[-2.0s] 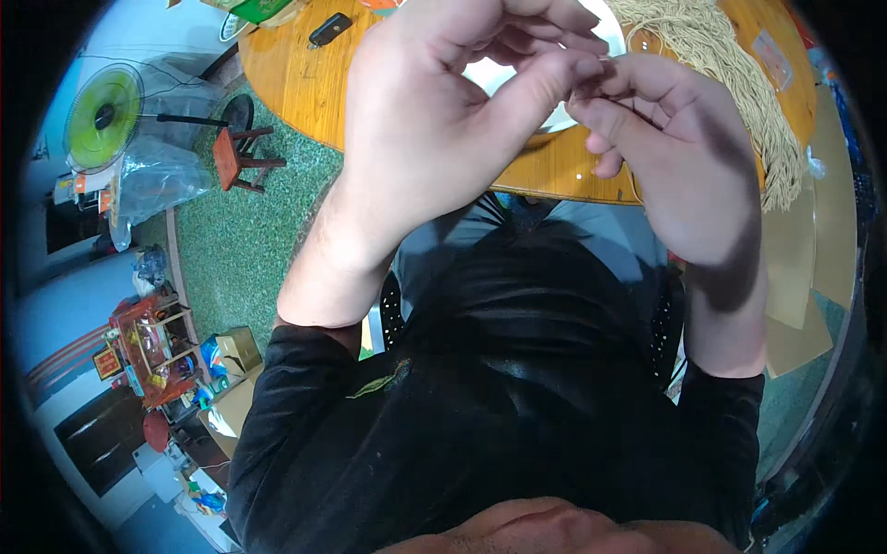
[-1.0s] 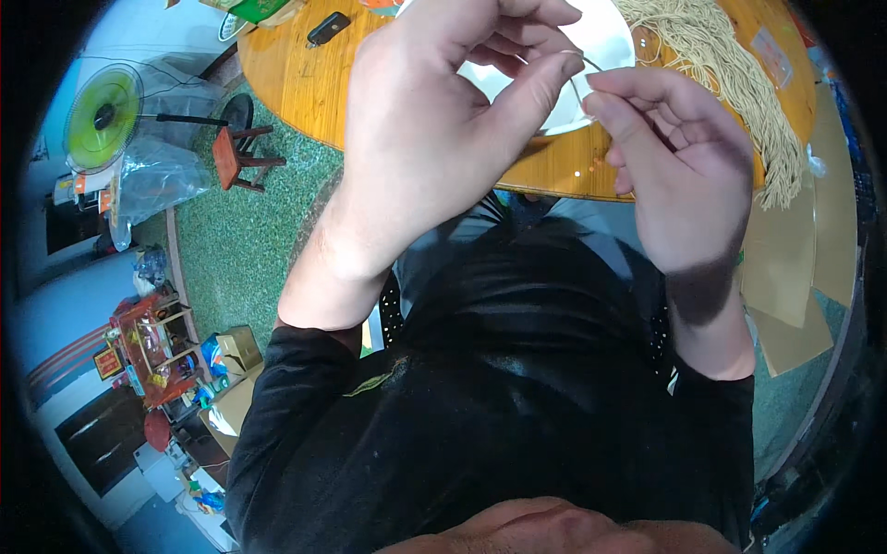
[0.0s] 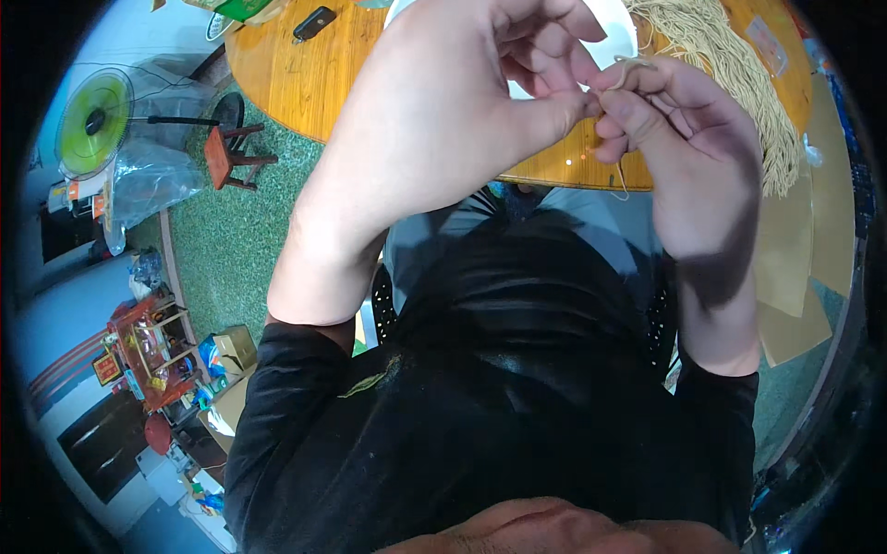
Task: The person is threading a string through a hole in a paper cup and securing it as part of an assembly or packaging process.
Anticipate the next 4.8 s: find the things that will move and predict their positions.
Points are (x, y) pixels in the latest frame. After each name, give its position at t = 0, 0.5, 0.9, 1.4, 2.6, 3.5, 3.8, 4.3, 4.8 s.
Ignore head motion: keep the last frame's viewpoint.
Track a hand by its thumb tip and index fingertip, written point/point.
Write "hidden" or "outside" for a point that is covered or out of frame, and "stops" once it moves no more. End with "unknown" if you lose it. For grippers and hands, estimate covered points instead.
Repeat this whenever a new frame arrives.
orange paper bucket with white interior: (516, 44) (516, 44) (516, 44) (516, 44) (516, 44) (516, 44) (516, 44) (516, 44) (507, 14)
beige string: (624, 69) (631, 86) (647, 85) (640, 83) (649, 142) (630, 140) (624, 138) (649, 122) (585, 120)
left hand: (600, 88)/(616, 32) (593, 106)/(589, 46) (610, 116)/(605, 60) (593, 103)/(581, 52) (592, 102)/(586, 82) (569, 69)/(575, 69) (553, 86)/(563, 69) (588, 113)/(596, 93) (499, 119)/(487, 110)
right hand: (615, 95)/(593, 78) (623, 115)/(610, 93) (640, 102)/(625, 81) (638, 98)/(617, 77) (605, 123)/(613, 111) (610, 134)/(628, 127) (612, 139)/(632, 125) (617, 113)/(635, 106) (654, 131)/(655, 107)

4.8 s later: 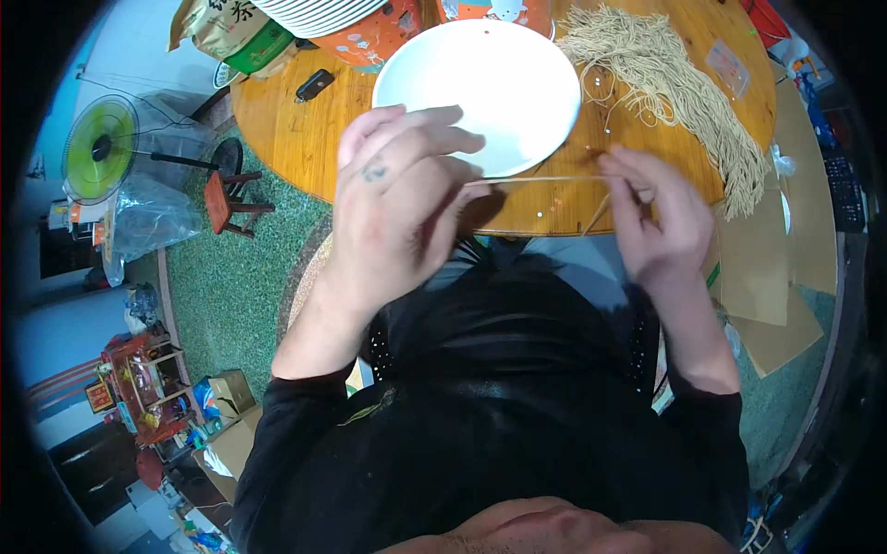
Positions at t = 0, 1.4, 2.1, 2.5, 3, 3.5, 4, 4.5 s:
orange paper bucket with white interior: (477, 97) (423, 99) (421, 99) (429, 103) (426, 99) (428, 105) (436, 109) (434, 112)
beige string: (547, 179) (574, 107) (567, 96) (550, 141) (496, 156) (539, 78) (524, 88) (523, 85)
left hand: (474, 185)/(464, 178) (422, 187)/(419, 154) (558, 234)/(528, 154) (529, 226)/(526, 228) (511, 223)/(503, 211) (466, 167)/(467, 137) (467, 136)/(474, 111) (473, 139)/(480, 122)
right hand: (612, 179)/(610, 158) (630, 138)/(582, 125) (646, 115)/(585, 89) (589, 152)/(622, 110) (535, 220)/(534, 200) (549, 128)/(560, 116) (522, 152)/(526, 148) (512, 149)/(519, 145)

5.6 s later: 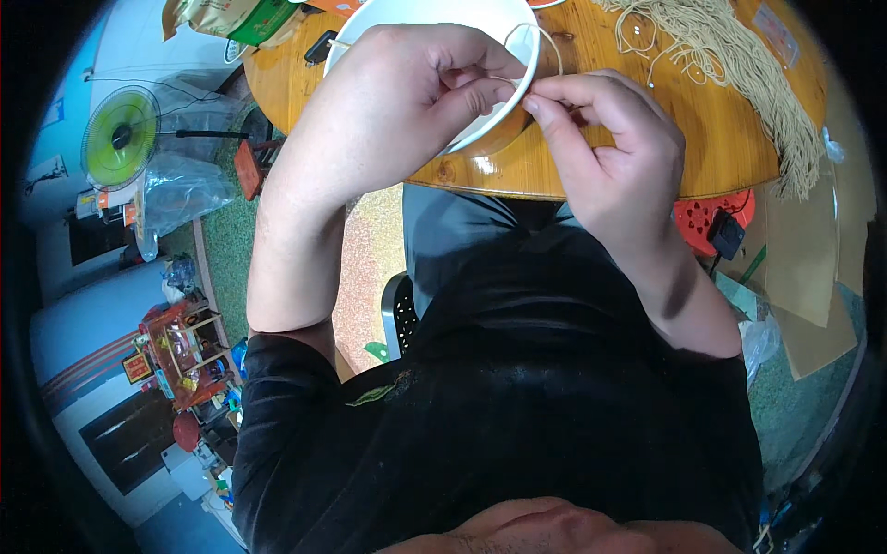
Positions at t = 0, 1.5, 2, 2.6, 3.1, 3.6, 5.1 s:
orange paper bucket with white interior: (438, 66) (420, 71) (426, 68) (415, 71) (411, 70) (414, 73) (418, 76)
beige string: (539, 29) (510, 53) (518, 62) (517, 50) (525, 54) (491, 78) (514, 71)
left hand: (492, 93)/(496, 78) (508, 53)/(503, 38) (496, 87)/(496, 68) (494, 71)/(486, 64) (499, 68)/(501, 52) (498, 87)/(486, 73) (496, 74)/(489, 73)
right hand: (535, 102)/(543, 91) (536, 80)/(560, 66) (542, 72)/(547, 56) (525, 87)/(528, 59) (538, 74)/(567, 56) (559, 60)/(587, 71) (562, 72)/(536, 66)

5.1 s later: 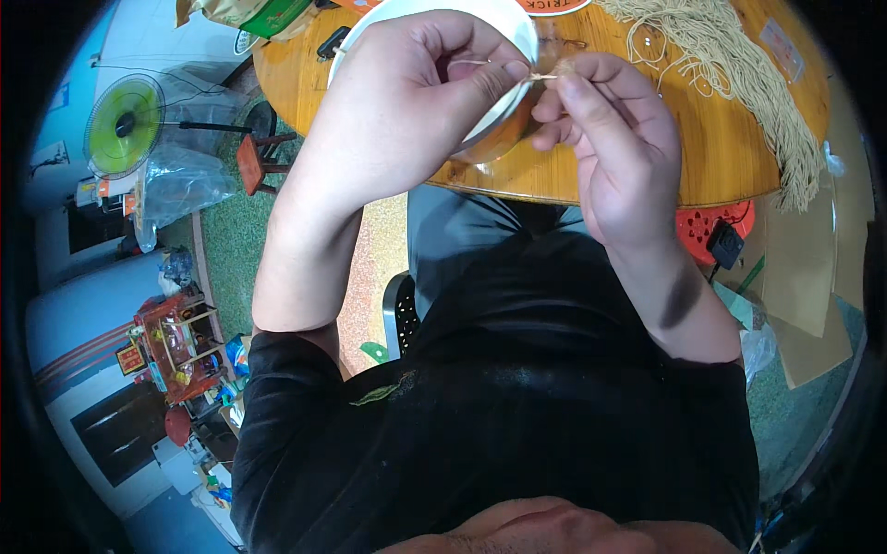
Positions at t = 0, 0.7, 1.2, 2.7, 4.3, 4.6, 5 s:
orange paper bucket with white interior: (438, 75) (447, 70) (442, 82) (474, 129) (480, 129) (480, 129) (461, 145)
beige string: (532, 76) (516, 57) (539, 71) (605, 114) (524, 152) (524, 152) (510, 176)
left hand: (515, 77)/(506, 77) (490, 41)/outside (576, 28)/(628, 18) (576, 120)/(601, 93) (461, 121)/(473, 88) (506, 295)/(486, 126) (497, 285)/(476, 241)
right hand: (580, 79)/(554, 72) (564, 50)/(546, 45) (558, 97)/(548, 92) (626, 121)/(628, 108) unknown

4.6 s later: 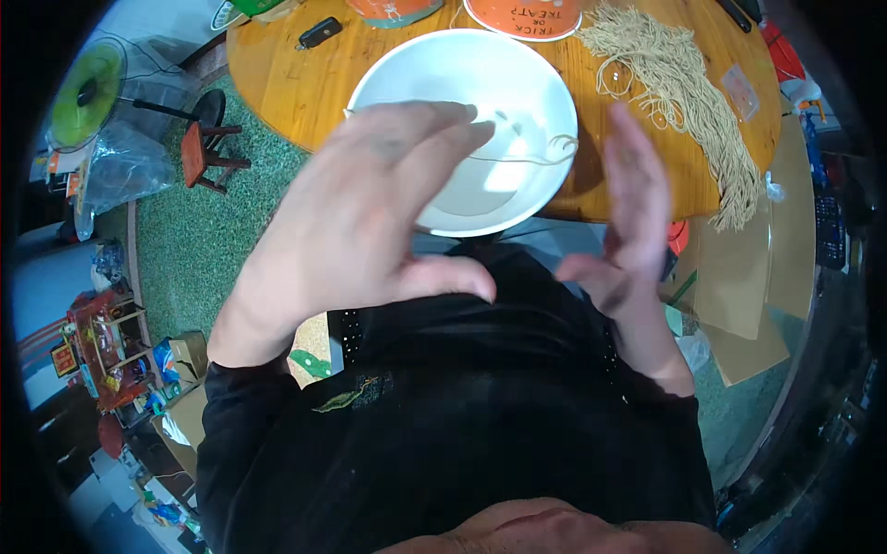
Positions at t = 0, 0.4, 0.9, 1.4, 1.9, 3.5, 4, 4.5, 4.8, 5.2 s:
orange paper bucket with white interior: (463, 133) (448, 146) (515, 97) outside outside outside stops
beige string: (504, 161) (490, 180) (454, 123) hidden hidden hidden hidden hidden hidden hidden
orange paper bucket with white interior: hidden hidden hidden hidden hidden hidden (402, 79) (461, 51) stops
beige string: hidden hidden hidden hidden hidden hidden (613, 69) (610, 85) (608, 83) (612, 134)
left hand: (486, 288)/(487, 131) (480, 278)/(467, 234) (472, 297)/(420, 244) (475, 165)/(464, 148) (458, 174)/(449, 146) unknown
right hand: (544, 273)/(632, 126) (497, 252)/(569, 130) (581, 270)/(587, 125) unknown

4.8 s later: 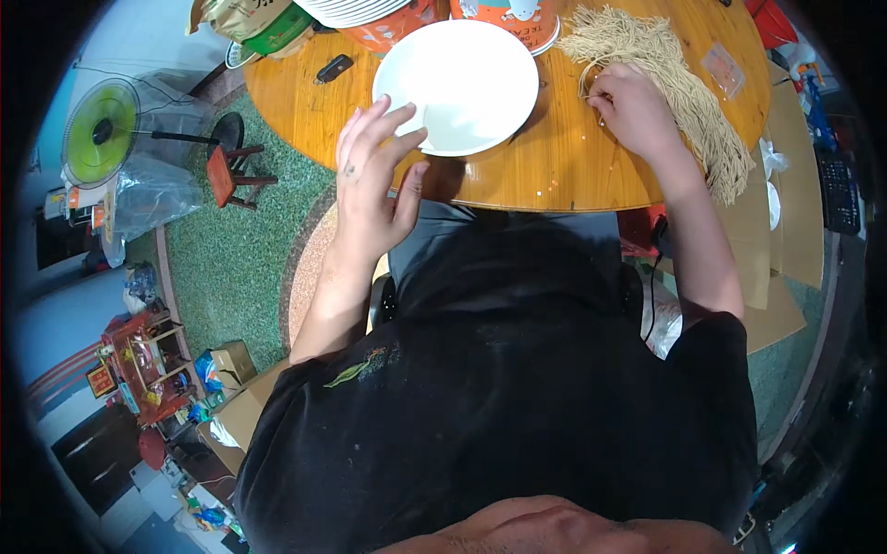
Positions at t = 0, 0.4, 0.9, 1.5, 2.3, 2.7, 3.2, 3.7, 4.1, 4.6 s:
orange paper bucket with white interior: (456, 89) (456, 89) (456, 89) (456, 89) (456, 89) (428, 90) (406, 114) (411, 108) (419, 106) (422, 103)
beige string: (588, 86) (588, 137) (581, 155) (562, 148) (590, 127) (597, 138) (572, 126) stops
left hand: (417, 162)/(424, 136) (521, 231)/(520, 211) (562, 202)/(561, 193) (507, 215)/(502, 222) (543, 199)/(529, 159) (492, 120)/(485, 100) (407, 149)/(425, 125) (432, 156)/(437, 140) (453, 151)/(443, 137) (459, 147)/(442, 132)
right hand: (599, 96)/(601, 92) (592, 134)/(592, 132) (591, 151)/(584, 151) (524, 211)/(512, 185) (626, 137)/(617, 130) (747, 26)/outside (491, 141)/(485, 136) (483, 159)/(480, 151) stops

